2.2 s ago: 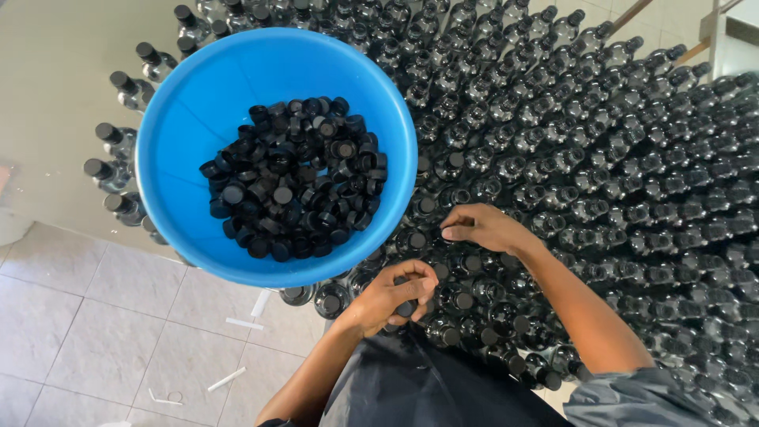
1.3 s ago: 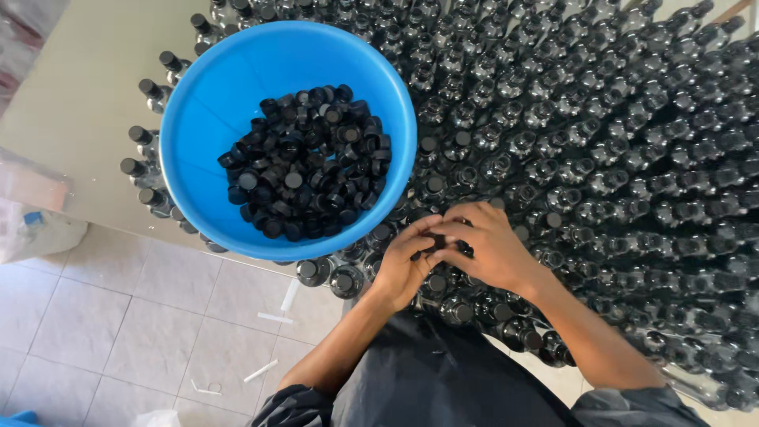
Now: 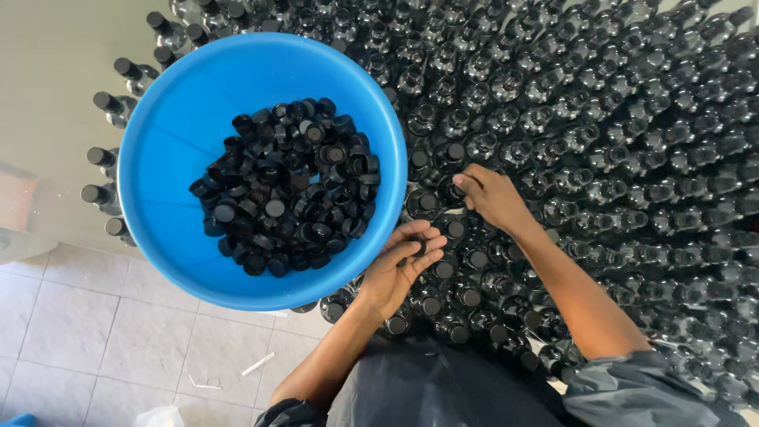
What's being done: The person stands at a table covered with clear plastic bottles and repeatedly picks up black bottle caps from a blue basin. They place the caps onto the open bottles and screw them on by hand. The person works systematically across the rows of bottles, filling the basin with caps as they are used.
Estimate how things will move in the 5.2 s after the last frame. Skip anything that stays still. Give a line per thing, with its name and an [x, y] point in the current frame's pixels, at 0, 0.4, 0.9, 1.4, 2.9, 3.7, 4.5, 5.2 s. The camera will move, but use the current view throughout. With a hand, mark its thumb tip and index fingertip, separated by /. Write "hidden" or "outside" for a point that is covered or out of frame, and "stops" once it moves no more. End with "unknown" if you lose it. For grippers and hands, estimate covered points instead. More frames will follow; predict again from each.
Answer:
black bottle cap: [458, 190] [467, 202] stops
black bottle cap: [416, 246] [436, 256] [498, 177] [498, 180] [496, 137] [487, 143] [484, 140] hidden
handful of black caps: hidden hidden hidden hidden hidden hidden [296, 134] [267, 123]
left hand: [416, 246]/[428, 224] [429, 255]/[432, 222] [416, 265]/[420, 227] [414, 256]/[421, 222] [264, 167]/[238, 117] [301, 186]/[309, 111] [307, 156]/[311, 125] [278, 109]/[277, 98]
right hand: [458, 179]/[459, 190] [429, 273]/[423, 241] [491, 183]/[487, 168] [494, 171]/[493, 168] [481, 139]/[482, 129] [474, 132]/[474, 132] [477, 129]/[476, 134] [358, 175]/[351, 126]

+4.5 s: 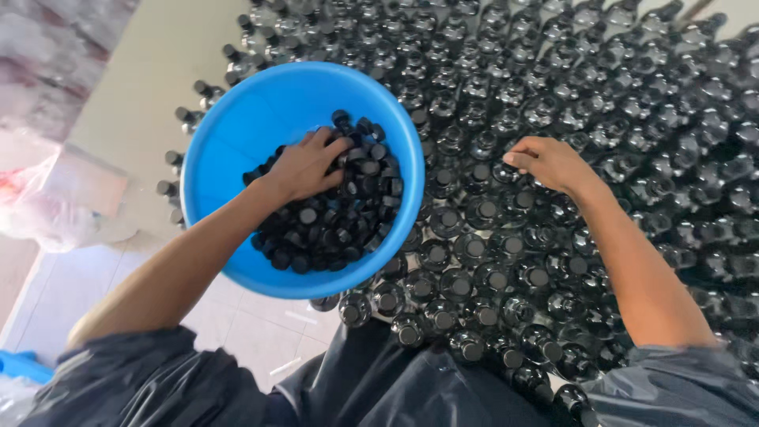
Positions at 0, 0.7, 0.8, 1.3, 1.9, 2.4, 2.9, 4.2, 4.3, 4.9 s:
handful of black caps: [333, 152] [304, 140] [305, 147] [271, 186] [289, 214] [307, 171] [386, 189] [447, 283] [448, 279] [476, 281]
black bottle cap: hidden hidden [337, 175] [517, 146] [568, 156] [551, 172] hidden [557, 174] stops
left hand: [342, 172]/[348, 144] [313, 128]/[314, 120] [313, 136]/[310, 129] [274, 199]/[270, 184] [296, 226]/[300, 205] [320, 180]/[321, 173] [392, 200]/[399, 185] [467, 274]/[462, 278] [467, 273]/[462, 275] [495, 272]/[498, 275]
right hand: [506, 154]/[507, 160] [376, 189]/[376, 146] [337, 188]/[333, 144] [502, 149]/[499, 131] [555, 166]/[573, 146] [549, 160]/[551, 178] [465, 212]/[461, 172] [586, 167]/[589, 170] [584, 168]/[586, 172] [505, 276]/[491, 236]

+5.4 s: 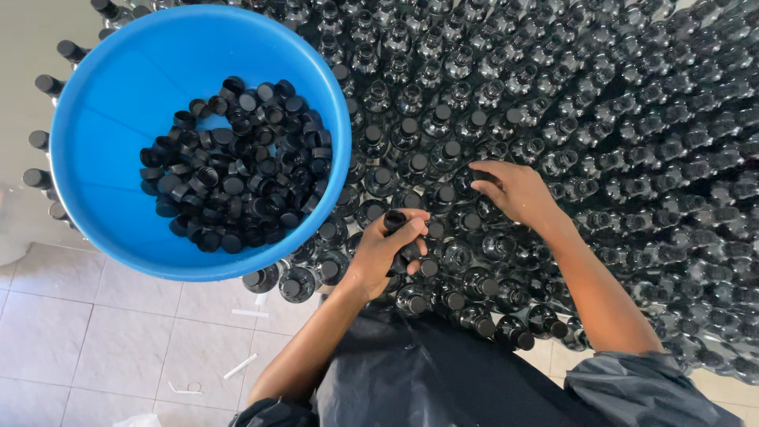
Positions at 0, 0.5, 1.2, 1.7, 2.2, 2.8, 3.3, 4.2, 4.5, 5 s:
handful of black caps: [402, 237] [386, 230] [427, 236] [407, 236] [400, 232] [396, 243] [432, 249] [404, 252] [415, 259] [424, 243]
black bottle cap: hidden hidden [432, 228] [504, 145] stops
black bottle cap: hidden hidden hidden hidden hidden hidden [439, 225] [528, 176] stops
left hand: [419, 221]/[427, 215] [403, 215]/[412, 210] [437, 235]/[431, 219] [432, 238]/[428, 230] [427, 234]/[426, 227] [418, 247]/[422, 239] [444, 233]/[456, 206] [408, 227]/[419, 222] [424, 233]/[430, 228] [426, 215]/[435, 217]
right hand: [475, 180]/[469, 165] [474, 174]/[476, 175] [428, 239]/[421, 210] [506, 141]/[500, 133] [494, 146]/[491, 144] [492, 138]/[491, 138] [450, 228]/[435, 208] [518, 188]/[520, 164] [516, 174]/[515, 170] [492, 176]/[493, 158]

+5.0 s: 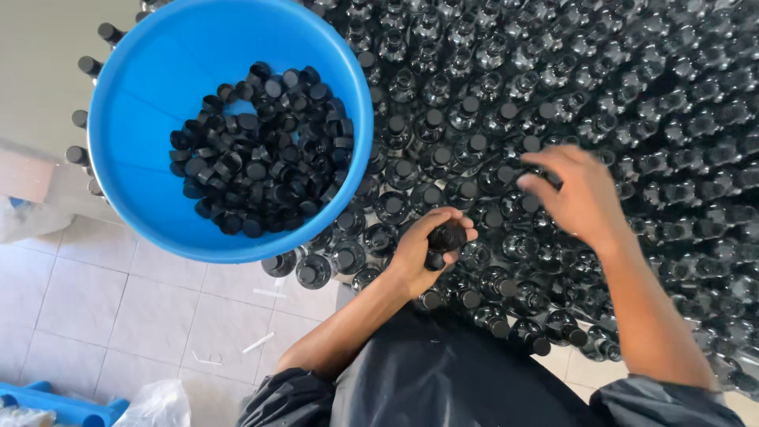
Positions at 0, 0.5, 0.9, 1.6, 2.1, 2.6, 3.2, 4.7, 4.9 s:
handful of black caps: [444, 242] [432, 255] [408, 253] [406, 248] [407, 238] [409, 226] [405, 218] [408, 229] [395, 245]
black bottle cap: hidden [456, 211] [447, 74] [451, 77] [445, 88] hidden hidden hidden hidden
black bottle cap: hidden hidden hidden hidden hidden hidden [408, 187] [441, 89] [438, 75]
left hand: [448, 214]/[457, 217] [435, 221]/[444, 223] [415, 221]/[418, 221] [417, 216]/[419, 216] [414, 203]/[418, 207] [398, 185]/[409, 190] [401, 180]/[421, 182] [408, 197]/[421, 200] [393, 212]/[406, 215]
right hand: [521, 178]/[523, 158] [463, 206]/[454, 196] [450, 79]/[449, 70] [437, 82]/[448, 70] [440, 75]/[446, 88] [403, 233]/[391, 203] [410, 178]/[394, 178] [432, 81]/[443, 84] [430, 70]/[446, 85]

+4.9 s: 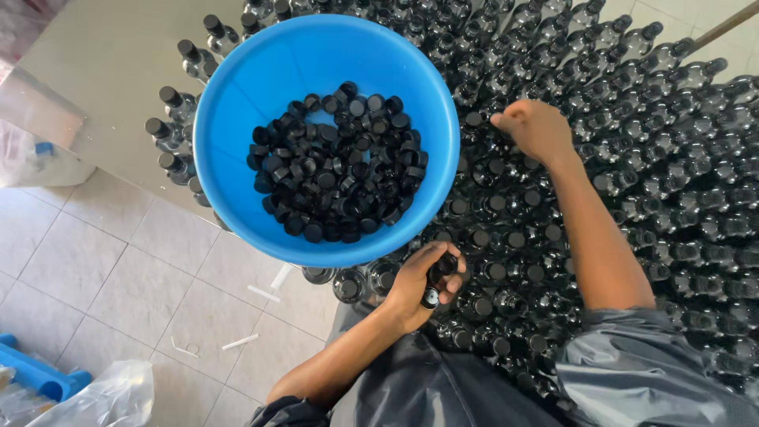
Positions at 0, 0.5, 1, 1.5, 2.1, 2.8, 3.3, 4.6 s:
handful of black caps: [439, 276] [441, 271] [448, 250] [439, 271] [425, 264] [426, 266] [427, 258] hidden
black bottle cap: hidden hidden [458, 232] [480, 189] [465, 83] [472, 76] [467, 82] hidden
left hand: [443, 244]/[455, 249] [444, 239]/[457, 244] [447, 217]/[461, 221] [438, 223]/[453, 230] [431, 223]/[438, 235] [429, 226]/[438, 231] [432, 222]/[440, 226] [455, 340]/[458, 355]
right hand: [494, 118]/[504, 134] [468, 112]/[465, 116] [468, 109]/[468, 120] [471, 201]/[462, 180] [468, 87]/[461, 74] [462, 77]/[463, 63] [465, 79]/[463, 83] [601, 212]/[605, 197]

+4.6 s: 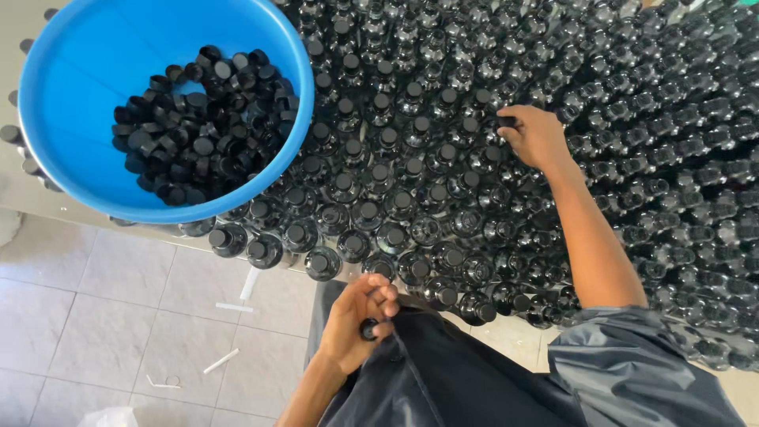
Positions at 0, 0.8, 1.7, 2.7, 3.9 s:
black bottle cap: [369, 329] [333, 284] [482, 225] [466, 211] hidden
left hand: [371, 274]/[375, 286] [329, 238]/[344, 241] [325, 237]/[351, 237] [228, 117]/[208, 59] [362, 182]/[365, 171]
right hand: [496, 127]/[499, 112] [501, 113]/[503, 126] [482, 221]/[484, 210] [464, 205]/[461, 209] [391, 202]/[399, 170]

